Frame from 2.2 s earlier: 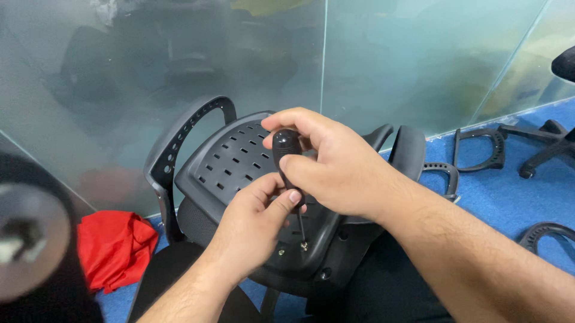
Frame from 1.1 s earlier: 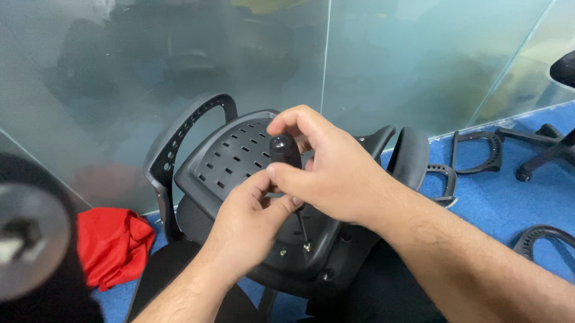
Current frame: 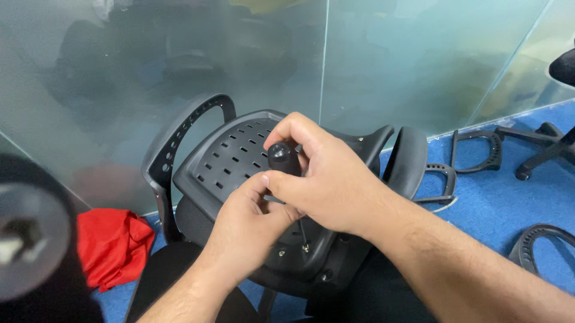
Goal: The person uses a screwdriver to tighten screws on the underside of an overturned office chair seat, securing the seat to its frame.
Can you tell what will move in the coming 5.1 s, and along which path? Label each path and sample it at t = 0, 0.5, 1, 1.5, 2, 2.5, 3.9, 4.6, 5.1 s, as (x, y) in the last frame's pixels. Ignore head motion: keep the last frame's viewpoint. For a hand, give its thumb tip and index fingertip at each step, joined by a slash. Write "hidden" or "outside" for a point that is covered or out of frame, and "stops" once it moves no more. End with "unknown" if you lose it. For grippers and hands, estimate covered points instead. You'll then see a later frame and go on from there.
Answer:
black-handled screwdriver: (291, 189) (289, 186) (301, 187) stops
left hand: (305, 204)/(298, 195) (295, 200)/(299, 200) (305, 204)/(304, 202) (312, 202)/(320, 196) (312, 209)/(307, 194) (306, 206)/(305, 191) (309, 201)/(306, 190) (304, 203)/(309, 202) (306, 202)/(309, 191)
right hand: (271, 180)/(274, 151) (287, 174)/(267, 141) (297, 171)/(266, 140) (277, 176)/(288, 153) (278, 180)/(299, 156) (287, 159)/(274, 145) (281, 168)/(276, 150) (286, 161)/(267, 132) (287, 167)/(287, 138)

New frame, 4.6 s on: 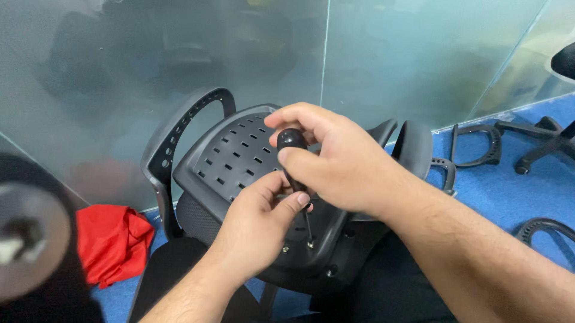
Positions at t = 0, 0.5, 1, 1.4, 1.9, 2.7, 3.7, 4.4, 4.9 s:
left hand: (303, 196)/(308, 196) (305, 195)/(307, 185) (307, 202)/(303, 195) (310, 206)/(309, 192) (306, 200)/(314, 195) (300, 195)/(298, 183) (308, 197)/(302, 173) (303, 193)/(305, 181) (306, 193)/(301, 181)
right hand: (284, 153)/(265, 124) (286, 160)/(286, 130) (286, 157)/(298, 122) (287, 162)/(286, 133) (292, 161)/(274, 144) (284, 169)/(288, 139) (282, 165)/(295, 139) (283, 168)/(291, 142) (283, 162)/(299, 138)

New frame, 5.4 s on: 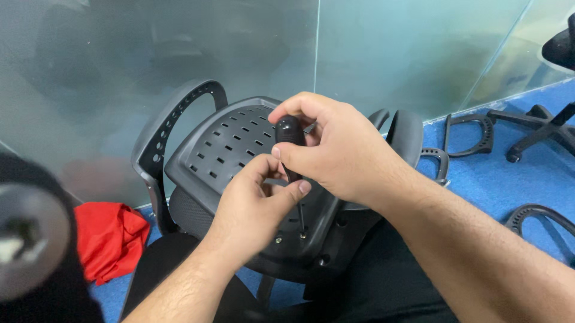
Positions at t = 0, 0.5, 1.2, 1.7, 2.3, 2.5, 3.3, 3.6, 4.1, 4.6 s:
left hand: (306, 186)/(292, 183) (299, 187)/(300, 177) (304, 191)/(300, 181) (308, 192)/(305, 176) (297, 189)/(297, 175) (297, 188)/(296, 185) (297, 180)/(297, 166) (299, 176)/(301, 154) (298, 187)/(296, 172) (300, 185)/(307, 182)
right hand: (282, 152)/(276, 126) (284, 148)/(281, 124) (269, 155)/(282, 131) (276, 154)/(272, 128) (271, 151)/(256, 126) (265, 153)/(282, 133) (267, 154)/(269, 128) (268, 148)/(263, 111) (274, 154)/(267, 125) (286, 153)/(265, 119)

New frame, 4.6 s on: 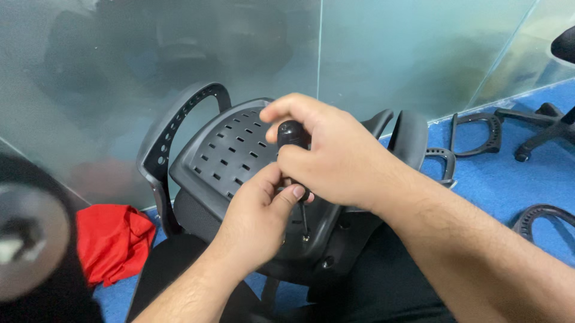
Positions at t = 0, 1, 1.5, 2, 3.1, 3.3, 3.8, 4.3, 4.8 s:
black-handled screwdriver: (298, 176) (300, 178) (308, 184) (329, 175) (307, 166) (297, 169) (292, 173) (304, 162) (291, 167)
left hand: (301, 187)/(308, 183) (307, 192)/(315, 190) (332, 224)/(327, 211) (333, 232)/(315, 206) (271, 214)/(280, 185) (263, 217)/(272, 191) (315, 235)/(293, 206) (310, 243)/(296, 211) (289, 247)/(277, 215)
right hand: (287, 155)/(265, 120) (288, 166)/(277, 153) (283, 159)/(301, 166) (322, 135)/(324, 155) (310, 142)/(318, 158) (301, 153)/(320, 168) (295, 156)/(313, 174) (312, 146)/(322, 162) (297, 155)/(307, 176)

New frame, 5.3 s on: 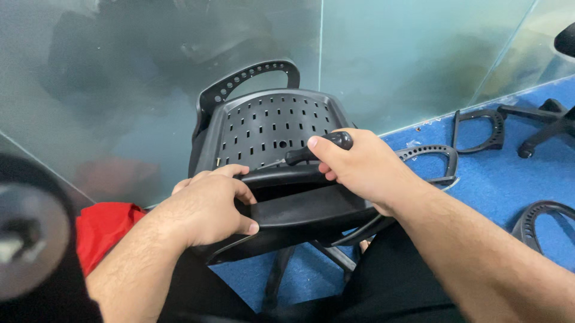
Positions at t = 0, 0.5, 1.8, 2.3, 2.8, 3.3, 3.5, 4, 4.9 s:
black-handled screwdriver: (301, 155) (295, 159) (369, 156) (355, 168) (346, 174) (332, 178) (333, 178) (330, 175) (321, 176)
left hand: (254, 234)/(252, 209) (320, 239)/(304, 209) (299, 213)/(278, 207) (310, 233)/(305, 203) (295, 239)/(289, 219) (306, 217)/(298, 193) (330, 194)/(323, 176) (330, 177)/(322, 169) (326, 191)/(316, 179)
right hand: (313, 143)/(315, 159) (307, 147)/(312, 169) (373, 140)/(370, 141) (353, 158)/(351, 156) (346, 164)/(346, 162) (328, 172)/(325, 170) (334, 174)/(324, 169) (333, 150)/(347, 142) (326, 169)/(323, 168)

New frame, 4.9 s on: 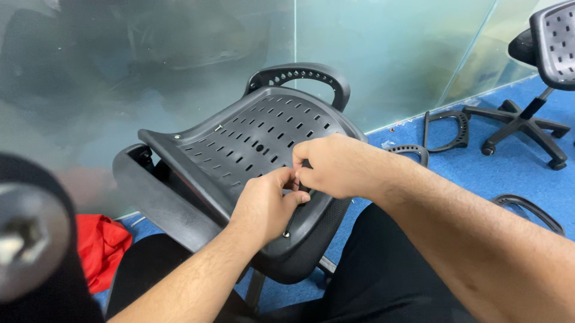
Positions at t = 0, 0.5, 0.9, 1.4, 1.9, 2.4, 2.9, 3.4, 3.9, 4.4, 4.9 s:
black-handled screwdriver: (302, 182) (293, 184) (294, 183) (297, 183) (291, 183) (300, 190) (301, 197) (294, 187) (300, 197) (302, 196) (307, 189)
left hand: (307, 196)/(297, 185) (300, 201)/(298, 192) (306, 202)/(301, 194) (309, 201)/(302, 195) (302, 206)/(292, 205) (294, 201)/(297, 198) (292, 208)/(297, 199) (297, 200)/(295, 186) (288, 205)/(291, 197) (253, 192)/(250, 177) (263, 194)/(260, 194)
right hand: (307, 175)/(304, 174) (293, 203)/(286, 178) (290, 179)/(289, 177) (295, 182)/(296, 178) (291, 190)/(275, 163) (294, 178)/(302, 172) (304, 193)/(307, 196) (286, 169)/(301, 164) (306, 194)/(307, 191) (300, 185)/(295, 183) (307, 162)/(312, 160)

